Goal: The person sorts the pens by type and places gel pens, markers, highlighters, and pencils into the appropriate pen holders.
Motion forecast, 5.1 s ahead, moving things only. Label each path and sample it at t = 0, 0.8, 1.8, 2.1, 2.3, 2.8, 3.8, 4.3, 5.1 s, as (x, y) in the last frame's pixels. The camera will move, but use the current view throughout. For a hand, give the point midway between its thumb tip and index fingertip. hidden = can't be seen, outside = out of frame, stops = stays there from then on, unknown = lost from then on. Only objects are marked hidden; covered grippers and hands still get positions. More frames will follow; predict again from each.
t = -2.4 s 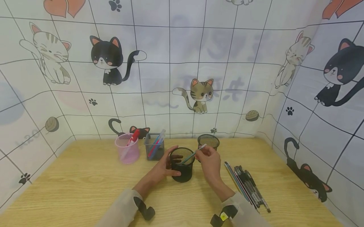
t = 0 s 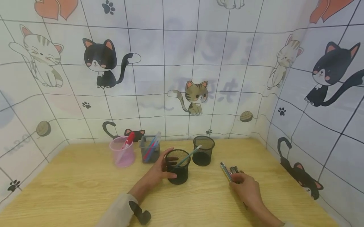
yellow pencil: hidden (228, 181) (226, 182) (226, 182) (228, 178) (229, 169) (206, 147) (198, 152) (188, 159)
right hand: (234, 181) (233, 181) (230, 182) (230, 182) (231, 179) (231, 166) (212, 146) (203, 150) (196, 154)

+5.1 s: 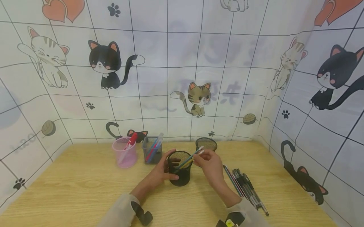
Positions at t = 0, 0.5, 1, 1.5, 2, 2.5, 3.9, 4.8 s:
blue striped pencil: (235, 185) (235, 185) (235, 185) (235, 185) (235, 185) (235, 185) (230, 188) (228, 189)
right hand: (198, 156) (198, 157) (199, 159) (212, 159) (229, 167) (236, 177) (233, 185) (229, 187)

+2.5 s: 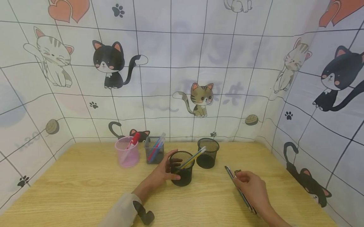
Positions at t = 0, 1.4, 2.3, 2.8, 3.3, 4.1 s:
blue striped pencil: (238, 188) (234, 188) (230, 188) (228, 189) (228, 189) (233, 166)
right hand: (238, 178) (235, 186) (231, 188) (228, 188) (227, 187) (236, 165)

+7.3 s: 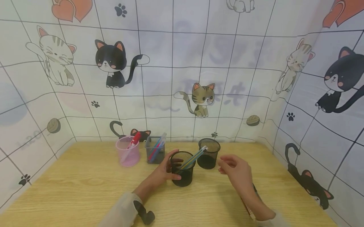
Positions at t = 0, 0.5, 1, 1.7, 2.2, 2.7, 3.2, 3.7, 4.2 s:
red striped pencil: (245, 205) (245, 205) (245, 205) (245, 205) (238, 193) (237, 194) (235, 194) (235, 178) (230, 159)
right hand: (222, 160) (242, 171) (242, 182) (240, 185) (238, 187) (235, 189) (235, 190) (237, 172) (234, 155)

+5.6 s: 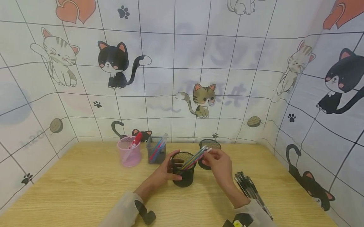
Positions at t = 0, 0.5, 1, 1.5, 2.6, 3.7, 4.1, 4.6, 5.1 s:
right hand: (208, 153) (206, 155) (204, 156) (206, 157) (238, 172) (242, 186) (241, 190) (239, 195) (238, 191)

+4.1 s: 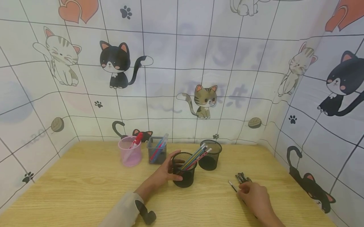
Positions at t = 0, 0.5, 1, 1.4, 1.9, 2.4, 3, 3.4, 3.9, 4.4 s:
black and white striped pencil: (241, 198) (241, 200) (240, 198) (235, 182) (230, 168) (219, 156) (207, 154) (202, 156) (198, 158) (196, 158)
right hand: (241, 191) (239, 196) (239, 192) (237, 175) (235, 163) (225, 155) (217, 150) (211, 152) (206, 155) (205, 156)

